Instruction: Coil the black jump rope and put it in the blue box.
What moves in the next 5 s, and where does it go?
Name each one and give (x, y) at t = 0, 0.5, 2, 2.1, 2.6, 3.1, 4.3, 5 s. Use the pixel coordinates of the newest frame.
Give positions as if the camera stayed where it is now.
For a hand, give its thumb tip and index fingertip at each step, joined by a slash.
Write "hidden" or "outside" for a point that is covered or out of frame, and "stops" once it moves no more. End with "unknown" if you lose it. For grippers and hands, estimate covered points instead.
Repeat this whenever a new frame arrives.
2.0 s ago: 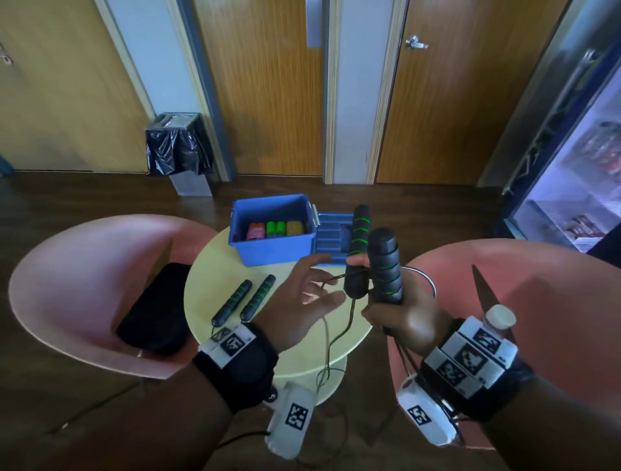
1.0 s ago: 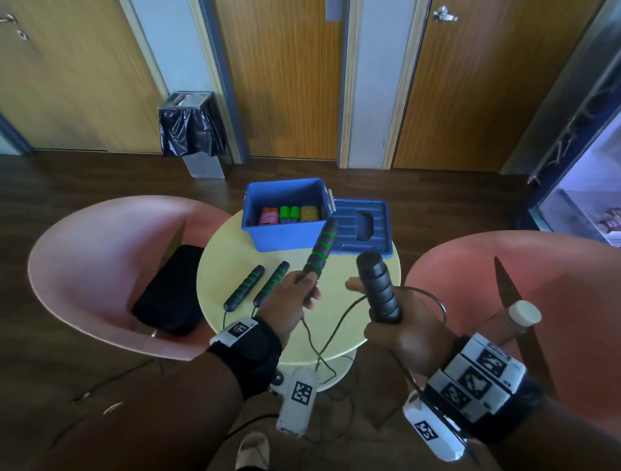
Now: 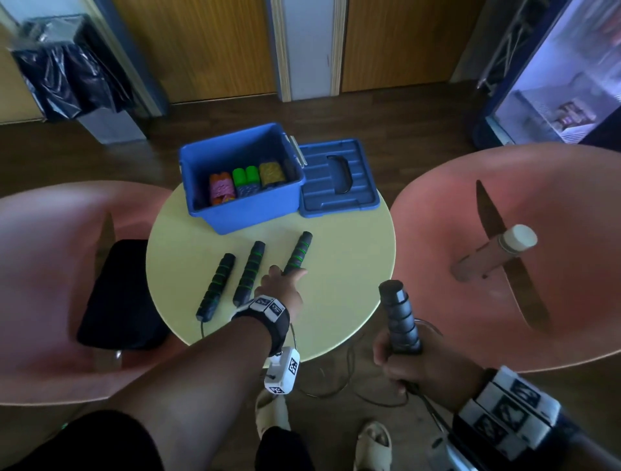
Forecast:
black jump rope with green-striped handles: (401, 322) (404, 310) (276, 332) (263, 336) (218, 271) (209, 272) (411, 331) (535, 309)
left hand: (289, 293)/(305, 270) (316, 318)/(315, 288) outside outside (129, 467)/outside (133, 433)/(126, 445) (375, 398)/(377, 355) (410, 358)/(369, 297)
right hand: (386, 367)/(384, 364) (395, 361)/(388, 358) (301, 389)/(296, 372) (291, 381)/(293, 370) (238, 288)/(241, 282) (236, 287)/(242, 286) (399, 407)/(375, 372) (492, 350)/(521, 359)

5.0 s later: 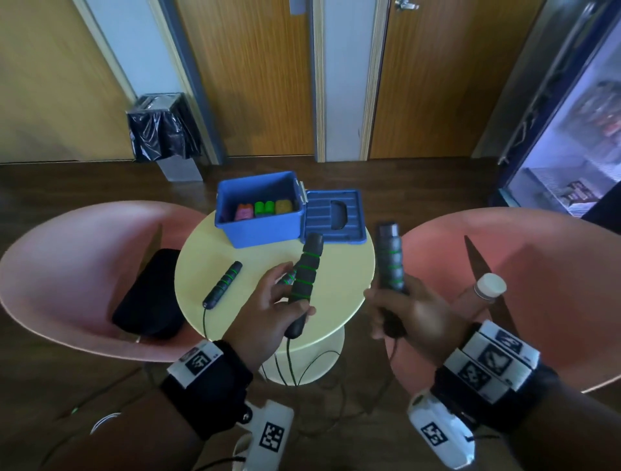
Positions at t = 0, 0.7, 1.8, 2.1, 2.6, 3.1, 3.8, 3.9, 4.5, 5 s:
black jump rope with green-striped handles: (391, 277) (301, 255) (271, 269) (263, 261) (216, 251) (175, 230) (215, 212) (226, 206) (280, 204) (294, 203)
left hand: (313, 300)/(300, 266) (309, 292)/(307, 236) (265, 239)/(260, 250) (232, 230)/(261, 234) (174, 216)/(209, 231) (162, 239)/(169, 208) (211, 220)/(214, 196) (229, 211)/(228, 191) (290, 209)/(283, 192) (296, 203)/(292, 188)
right hand: (356, 294)/(377, 306) (310, 219)/(316, 225) (275, 300)/(276, 247) (297, 269)/(291, 258) (244, 266)/(239, 246) (199, 239)/(201, 222) (229, 219)/(235, 197) (241, 216)/(244, 192) (295, 218)/(294, 195) (308, 218)/(303, 194)

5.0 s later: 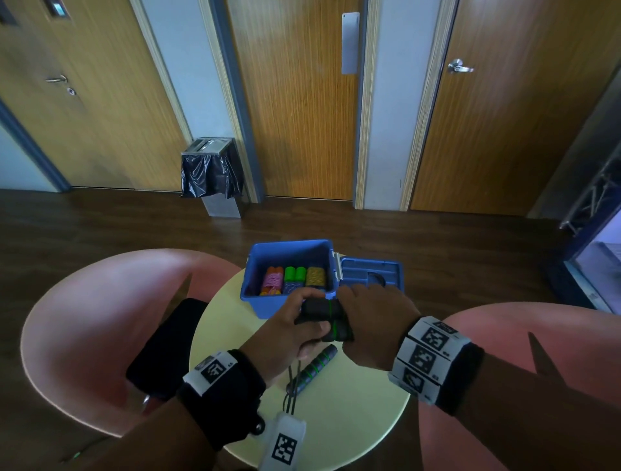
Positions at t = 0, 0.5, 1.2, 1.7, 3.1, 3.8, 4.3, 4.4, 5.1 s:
black jump rope with green-striped handles: (328, 318) (332, 327) (293, 303) (230, 268) (190, 248) (198, 246) (195, 255) (192, 259) (183, 284)
left hand: (330, 325)/(328, 298) (320, 299)/(327, 307) (248, 298)/(256, 315) (195, 280)/(196, 302) (153, 293)/(159, 318) (169, 296)/(153, 308) (177, 281)/(175, 254) (164, 282)/(171, 262) (172, 297)/(187, 276)
right hand: (343, 336)/(339, 303) (344, 339)/(340, 315) (279, 325)/(271, 310) (196, 276)/(210, 282) (159, 257)/(180, 228) (166, 251)/(187, 231) (166, 246)/(171, 241) (165, 240)/(179, 252) (174, 332)/(199, 266)

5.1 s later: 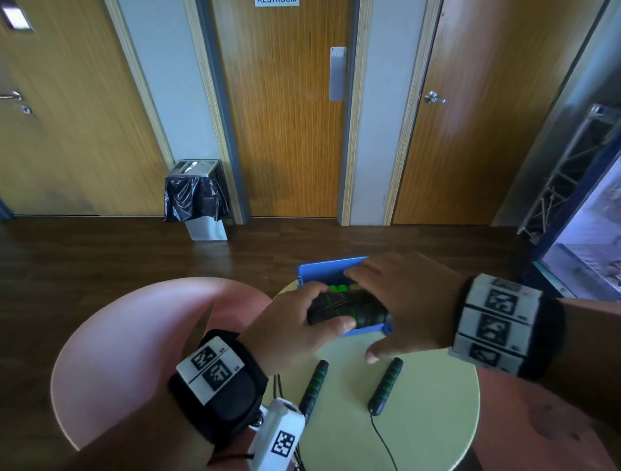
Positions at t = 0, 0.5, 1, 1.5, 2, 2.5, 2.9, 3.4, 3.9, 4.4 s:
black jump rope with green-striped handles: (349, 308) (338, 290) (366, 284) (462, 312) (542, 319) (493, 380) (463, 320) (467, 305) (469, 296) (466, 290)
left hand: (352, 321)/(342, 299) (307, 267)/(313, 285) (342, 279)/(346, 297) (430, 293)/(433, 312) (489, 290)/(481, 311) (472, 351)/(456, 351) (465, 330)/(458, 336) (452, 303)/(476, 320) (462, 306)/(468, 316) (465, 306)/(480, 325)
right hand: (362, 356)/(351, 289) (350, 308)/(352, 298) (362, 314)/(369, 313) (450, 331)/(433, 324) (555, 336)/(513, 328) (521, 385)/(506, 374) (475, 326)/(471, 308) (471, 312)/(468, 294) (475, 309)/(474, 293) (473, 303)/(472, 293)

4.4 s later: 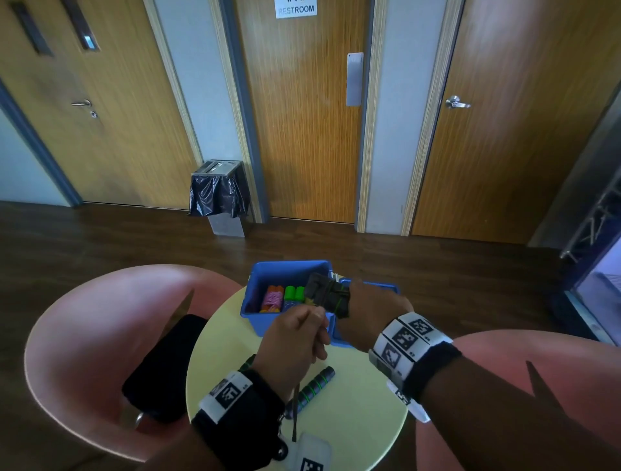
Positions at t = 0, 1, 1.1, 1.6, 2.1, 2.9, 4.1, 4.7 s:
black jump rope with green-striped handles: (332, 296) (251, 316) (230, 311) (152, 298) (168, 278) (155, 314) (115, 320) (154, 295)
left hand: (318, 311)/(327, 332) (233, 287)/(220, 315) (211, 280)/(197, 308) (126, 247)/(195, 241) (159, 261)/(167, 241) (125, 276)/(110, 303) (85, 288)/(107, 318) (124, 265)/(100, 293)
right hand: (344, 311)/(348, 301) (227, 321)/(221, 322) (203, 312)/(200, 314) (124, 279)/(110, 285) (148, 313)/(175, 298) (119, 341)/(140, 325) (90, 353)/(72, 323) (105, 329)/(150, 301)

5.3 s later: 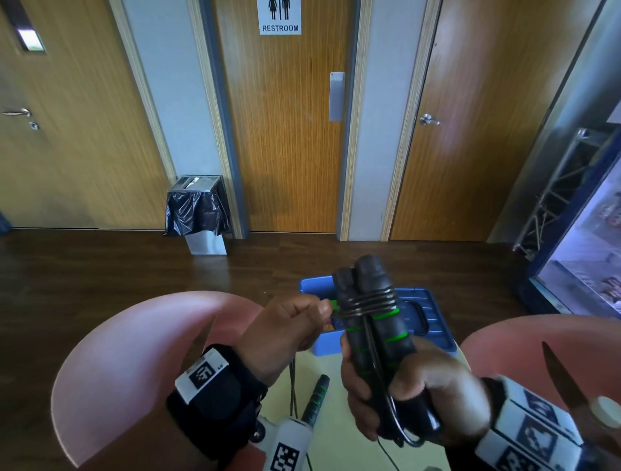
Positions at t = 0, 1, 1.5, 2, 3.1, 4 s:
black jump rope with green-striped handles: (381, 345) (344, 316) (342, 306) (364, 305) (505, 321) (557, 327)
left hand: (337, 308)/(310, 336) (339, 323)/(335, 332) (330, 313)/(353, 339) (358, 324)/(370, 343) (458, 313)/(466, 334) (530, 318)/(499, 342)
right hand: (388, 387)/(345, 354) (365, 335)/(365, 309) (365, 324)/(367, 293) (380, 325)/(387, 300) (504, 343)/(502, 342) (587, 345)/(535, 341)

